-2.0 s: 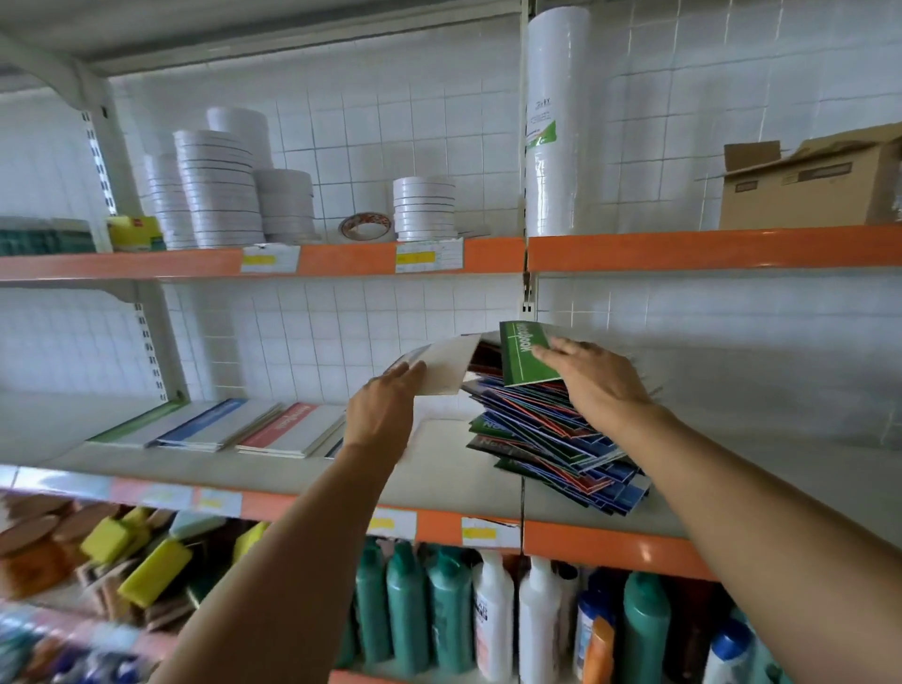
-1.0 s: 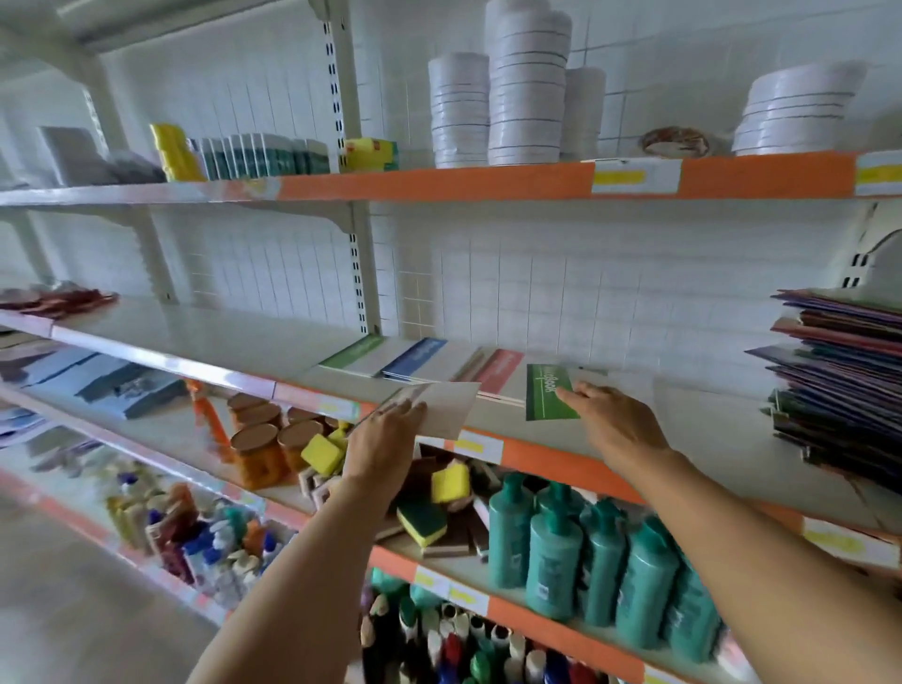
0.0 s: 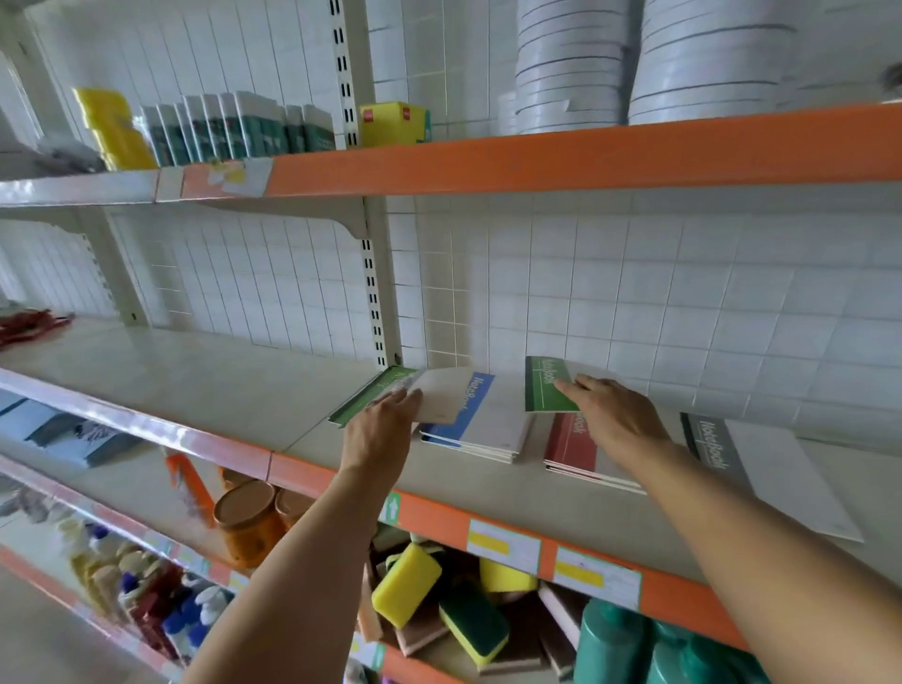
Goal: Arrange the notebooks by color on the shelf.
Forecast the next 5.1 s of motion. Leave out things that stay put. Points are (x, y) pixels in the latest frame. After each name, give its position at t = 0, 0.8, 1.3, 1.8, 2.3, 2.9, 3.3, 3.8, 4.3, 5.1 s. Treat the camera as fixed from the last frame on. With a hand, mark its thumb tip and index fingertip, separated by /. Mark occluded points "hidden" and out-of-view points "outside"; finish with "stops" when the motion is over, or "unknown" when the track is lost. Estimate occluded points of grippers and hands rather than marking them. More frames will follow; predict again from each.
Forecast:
gray and white notebook: (427, 396) (301, 372) (307, 369) (364, 377) (568, 423) (753, 445) (775, 460) (780, 471) (801, 484) (801, 484)
green and white notebook: (574, 386) (393, 396) (397, 398) stops
left hand: (401, 414)/(418, 384) (271, 380)/(297, 361) (280, 376)/(305, 356) (340, 383)/(364, 362) (540, 430)/(563, 401) (735, 444)/(762, 418) (784, 476)/(796, 460) (836, 533)/(786, 488) outside/(854, 468) outside
right hand: (597, 401)/(559, 365) (383, 408)/(365, 380) (348, 425)/(368, 393) (420, 422)/(444, 401) (689, 520)/(709, 488) outside outside outside outside outside

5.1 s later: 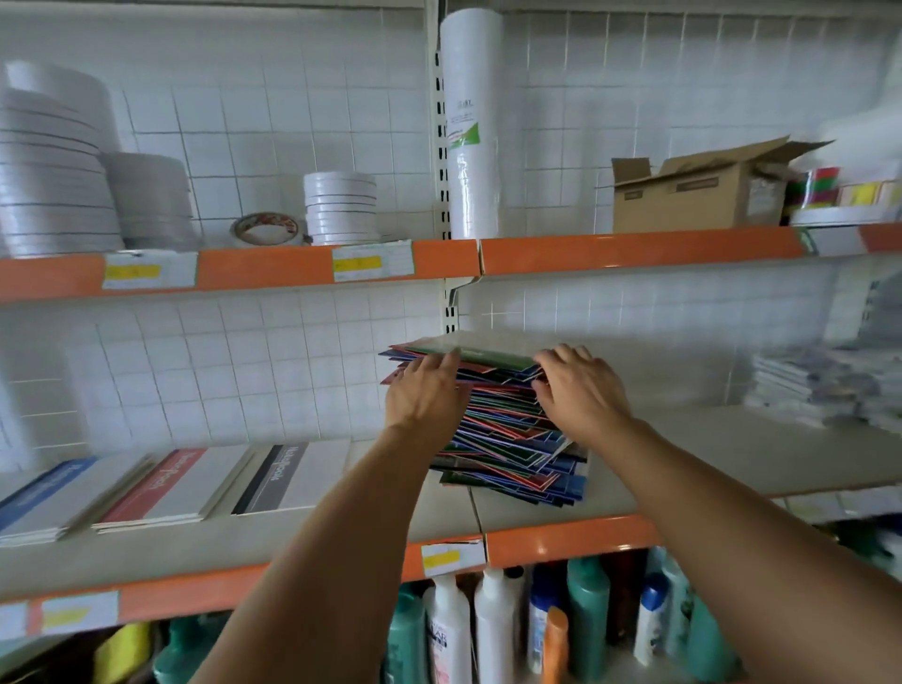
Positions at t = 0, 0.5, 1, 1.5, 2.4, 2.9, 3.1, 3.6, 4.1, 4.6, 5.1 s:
green and white notebook: (479, 347) (479, 347) (487, 346) (469, 341) (430, 361) (304, 441) (220, 497) outside outside outside outside
red and white notebook: hidden hidden (518, 357) (508, 352) (523, 360) (453, 389) (371, 422) (196, 532) (141, 513) (149, 484) (166, 486)
left hand: (469, 374)/(455, 339) (504, 377)/(504, 345) (470, 355)/(468, 339) (469, 342)/(459, 346) (419, 380)/(432, 354) (284, 476)/(296, 429) (190, 540)/(215, 478) outside outside outside outside
right hand: (533, 371)/(536, 347) (512, 359)/(503, 355) (561, 374)/(545, 330) (540, 376)/(508, 336) (560, 376)/(498, 342) (482, 405)/(418, 374) (406, 435)/(334, 408) (200, 550)/(156, 514) (136, 534)/(95, 499) (131, 496)/(114, 473) (120, 530)/(132, 491)

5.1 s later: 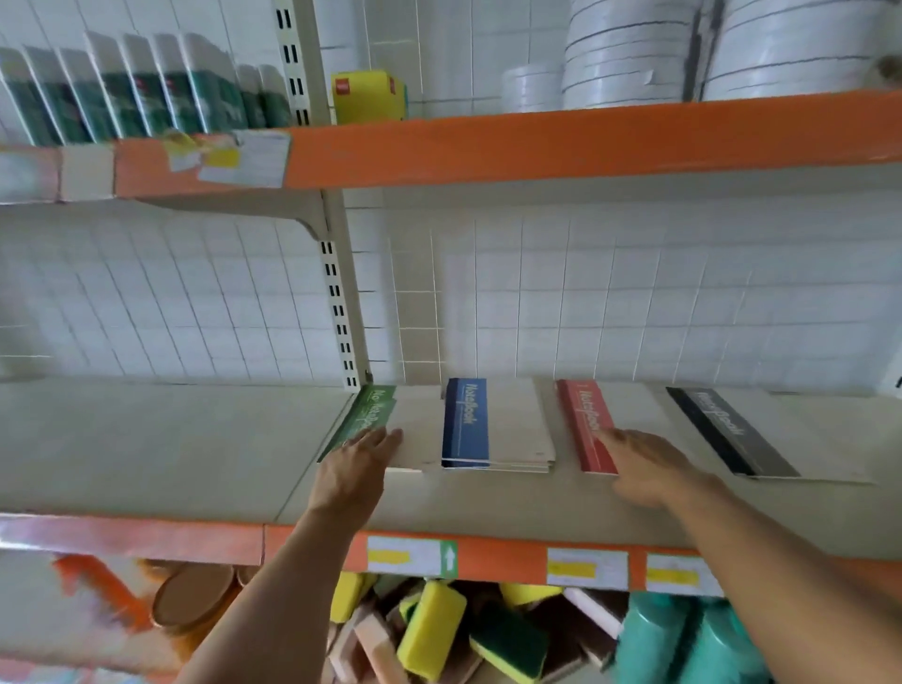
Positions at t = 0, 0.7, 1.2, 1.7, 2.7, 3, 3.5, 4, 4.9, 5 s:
left hand: (355, 496)/(392, 458) (419, 461)/(403, 419) (546, 469)/(524, 447) (821, 516)/(766, 484) outside outside outside outside outside outside
right hand: (621, 473)/(596, 428) (623, 456)/(587, 418) (651, 502)/(646, 450) outside/(893, 487) outside outside outside outside outside outside

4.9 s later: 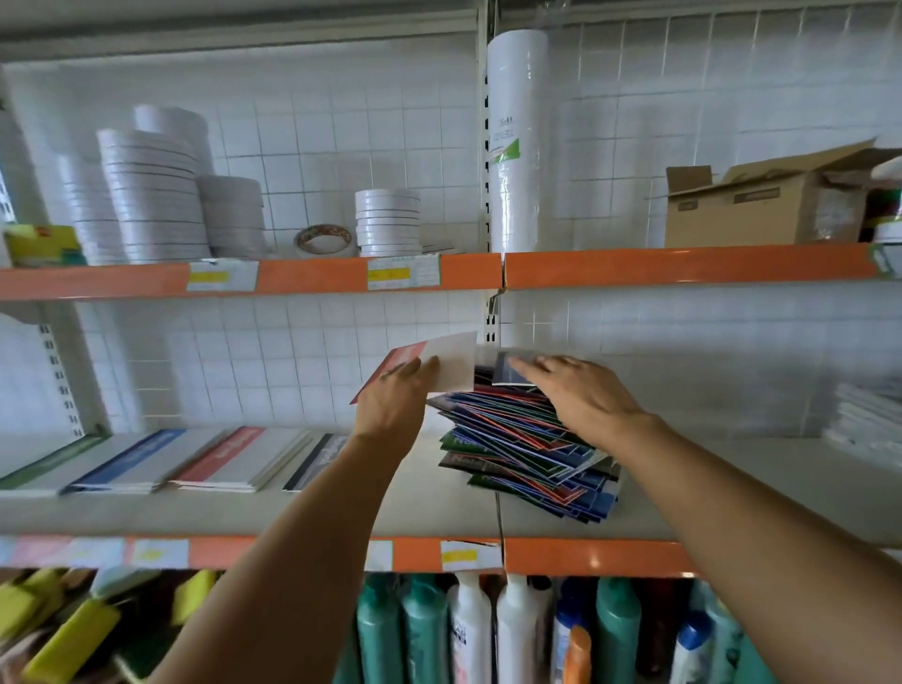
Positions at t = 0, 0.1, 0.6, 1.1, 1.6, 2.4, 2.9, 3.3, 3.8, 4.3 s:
red and white notebook: (423, 367) (402, 374) (264, 454) (124, 513) (109, 495) (233, 453) (239, 459) stops
blue and white notebook: (543, 369) (533, 365) (385, 402) (277, 470) (262, 454) (302, 434) (299, 428) (228, 428) (132, 453) (161, 458)
left hand: (411, 379)/(434, 344) (397, 385)/(419, 348) (241, 482)/(273, 447) (83, 537)/(130, 484) (69, 512)/(112, 468) (194, 504)/(213, 481) (232, 472)/(238, 449) (130, 464)/(139, 446) (47, 461)/(64, 444) (64, 452)/(78, 437)
right hand: (571, 382)/(510, 340) (564, 382)/(501, 344) (415, 420)/(355, 385) (293, 489)/(241, 452) (263, 467)/(228, 436) (297, 446)/(279, 415) (290, 442)/(272, 412) (209, 443)/(187, 411) (104, 458)/(87, 434) (93, 487)/(113, 460)

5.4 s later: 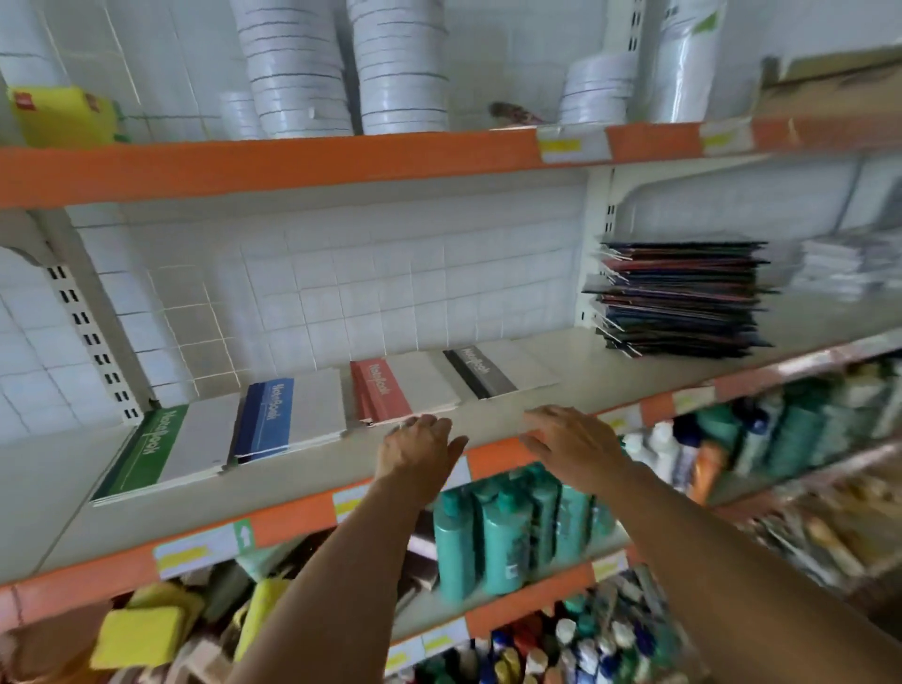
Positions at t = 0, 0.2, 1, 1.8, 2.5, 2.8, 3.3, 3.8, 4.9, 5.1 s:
blue and white notebook: (679, 240) (679, 240) (679, 240) (679, 240) (679, 240) (684, 237) (673, 241) (662, 270) (439, 455) (451, 424)
gray and white notebook: hidden hidden hidden hidden hidden (747, 242) (747, 241) (762, 241) (589, 352) (588, 347)
left hand: (462, 432)/(447, 422) (541, 435)/(518, 427) (707, 312)/(676, 311) (769, 234)/(735, 215) (756, 246)/(717, 243) (709, 251)/(709, 220) (702, 241)/(696, 225) (700, 275)/(691, 252) (480, 467)/(468, 414) (488, 429)/(477, 391)
right hand: (514, 431)/(520, 407) (605, 441)/(603, 414) (801, 322)/(800, 308) (804, 254)/(779, 239) (757, 248)/(733, 225) (763, 243)/(756, 241) (775, 242)/(754, 235) (793, 252)/(756, 226) (625, 364)/(574, 339) (620, 355)/(572, 334)

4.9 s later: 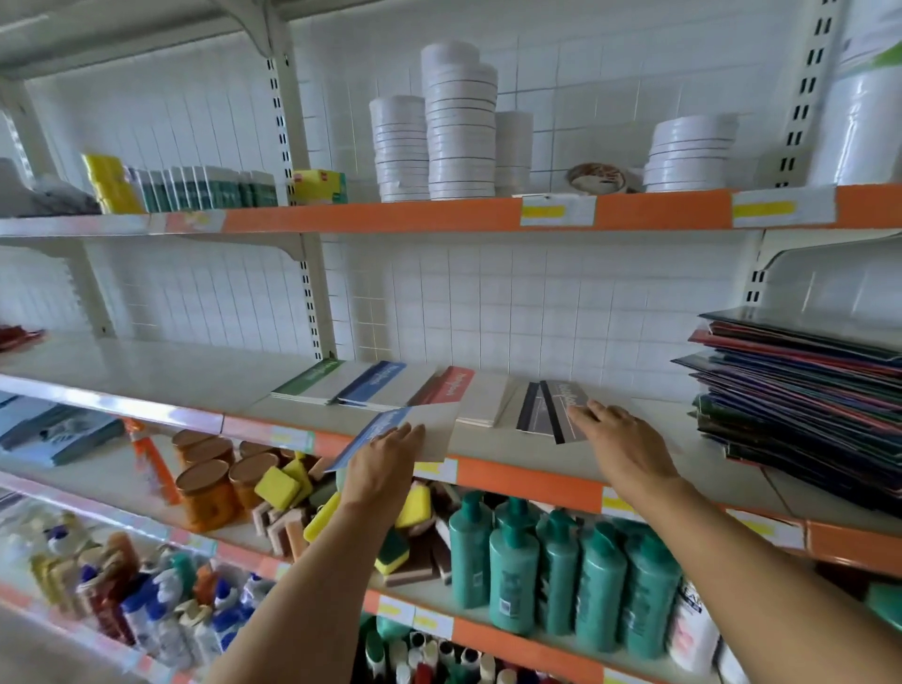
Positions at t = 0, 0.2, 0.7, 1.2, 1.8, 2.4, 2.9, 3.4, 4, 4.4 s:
blue and white notebook: (399, 434) (428, 421) (433, 407) (391, 389) (385, 381) (384, 383) (384, 383) (384, 383) hidden hidden
gray and white notebook: (592, 412) (606, 410) (588, 420) (564, 419) (555, 406) stops
left hand: (401, 448)/(422, 412) (434, 430)/(450, 402) (436, 415)/(451, 394) (389, 396)/(405, 382) (377, 393)/(394, 380) (402, 401)/(401, 379) (460, 399)/(460, 395) (582, 450)/(574, 441) (795, 422)/(765, 416) outside/(892, 316)
right hand: (614, 435)/(570, 392) (625, 427)/(584, 390) (587, 436)/(560, 413) (534, 447)/(540, 414) (517, 423)/(532, 405) (500, 410)/(517, 402) (499, 425)/(518, 407) (637, 496)/(666, 464) outside outside

